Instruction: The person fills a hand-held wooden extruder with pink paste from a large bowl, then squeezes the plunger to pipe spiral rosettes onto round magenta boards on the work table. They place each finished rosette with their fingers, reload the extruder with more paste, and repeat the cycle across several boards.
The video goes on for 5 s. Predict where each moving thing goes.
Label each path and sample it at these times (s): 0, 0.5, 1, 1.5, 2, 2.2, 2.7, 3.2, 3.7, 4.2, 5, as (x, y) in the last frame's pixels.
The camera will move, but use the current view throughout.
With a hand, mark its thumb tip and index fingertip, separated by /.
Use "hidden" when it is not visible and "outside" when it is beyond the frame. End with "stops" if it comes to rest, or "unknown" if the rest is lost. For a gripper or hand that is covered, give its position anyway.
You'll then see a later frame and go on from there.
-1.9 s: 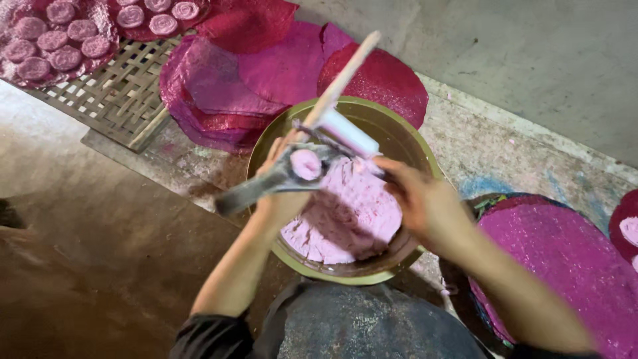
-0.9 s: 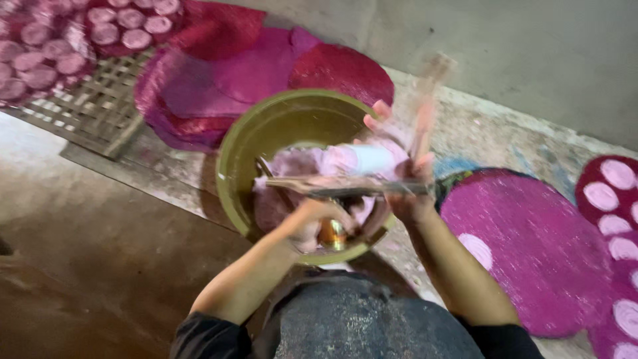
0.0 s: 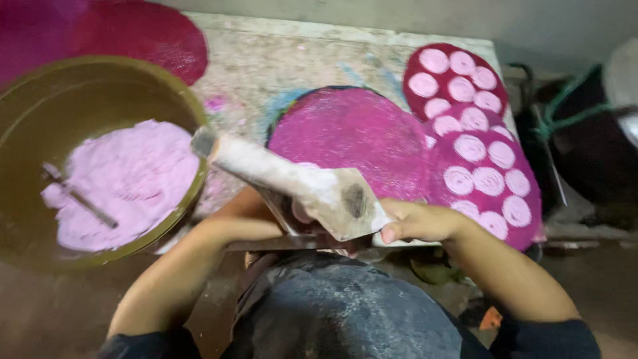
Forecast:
wooden hand extruder with orange barrel: (324, 202) (427, 190) (361, 181) (338, 147) (325, 134) (337, 131) (343, 125) (350, 134) (386, 124) (350, 159) (328, 131)
small pink paste spiral: hidden hidden hidden hidden hidden (294, 151) (294, 151) (306, 172) (303, 177) hidden hidden
left hand: (313, 223)/(325, 194) (282, 128)/(289, 113) (258, 122)/(283, 101) (266, 84)/(279, 90) (244, 68)/(262, 76) (249, 69)/(269, 77) (253, 61)/(277, 69) (301, 133)/(312, 123) (298, 179)/(304, 163) (248, 101)/(294, 87) (244, 71)/(266, 84)
right hand: (371, 246)/(339, 197) (425, 241)/(403, 214) (402, 207)/(363, 223) (378, 165)/(378, 205) (366, 156)/(370, 191) (377, 152)/(381, 191) (381, 143)/(390, 184) (382, 150)/(370, 178) (413, 145)/(383, 156) (393, 162)/(364, 191) (360, 151)/(373, 182)

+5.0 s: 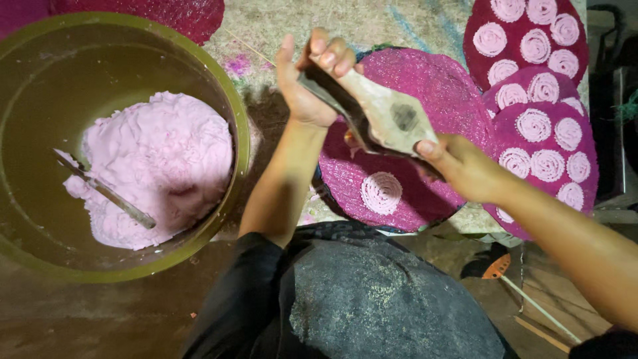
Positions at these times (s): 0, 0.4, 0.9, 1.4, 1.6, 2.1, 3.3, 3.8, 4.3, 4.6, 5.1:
wooden hand extruder with orange barrel: (387, 120) (403, 110) (403, 108) (405, 109) (378, 103) (411, 107) (428, 87) (502, 122) (519, 134) (429, 131) (373, 131)
pink paste spiral rosette: hidden (352, 149) (352, 149) (352, 149) (352, 149) (352, 149) (352, 149) (357, 149) (328, 117) hidden hidden
left hand: (286, 38)/(314, 57) (294, 19)/(328, 38) (294, 17)/(327, 37) (304, 28)/(334, 45) (275, 10)/(307, 30) (318, 20)/(343, 38) outside/(363, 0) (351, 159)/(360, 137) (309, 142)/(307, 132) (273, 135)/(265, 94) (283, 66)/(313, 88)
right hand: (422, 144)/(427, 174) (437, 136)/(444, 168) (441, 133)/(445, 167) (444, 131)/(448, 167) (412, 127)/(415, 159) (444, 128)/(449, 164) (465, 120)/(454, 149) (537, 174)/(480, 155) (553, 186)/(490, 160) (480, 154)/(430, 176) (403, 148)/(405, 160)

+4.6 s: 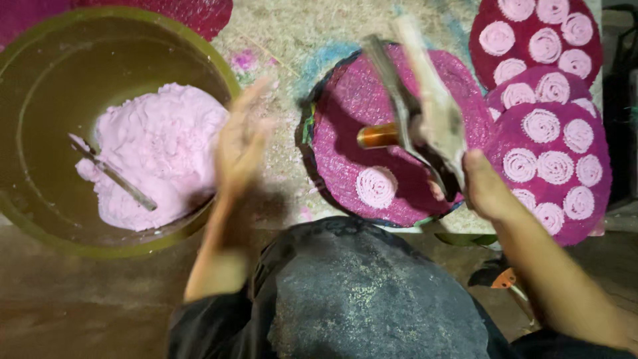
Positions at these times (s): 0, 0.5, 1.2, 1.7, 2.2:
wooden hand extruder with orange barrel: (427, 127) (370, 125) (392, 112) (396, 110) (392, 120)
left hand: (267, 123)/(262, 84) (282, 59)/(311, 81) (297, 41)/(327, 67) (306, 38)/(333, 61) (308, 48)/(332, 71)
right hand: (476, 150)/(428, 172) (399, 142)/(403, 156) (427, 132)/(428, 145) (428, 128)/(434, 147) (428, 137)/(429, 155)

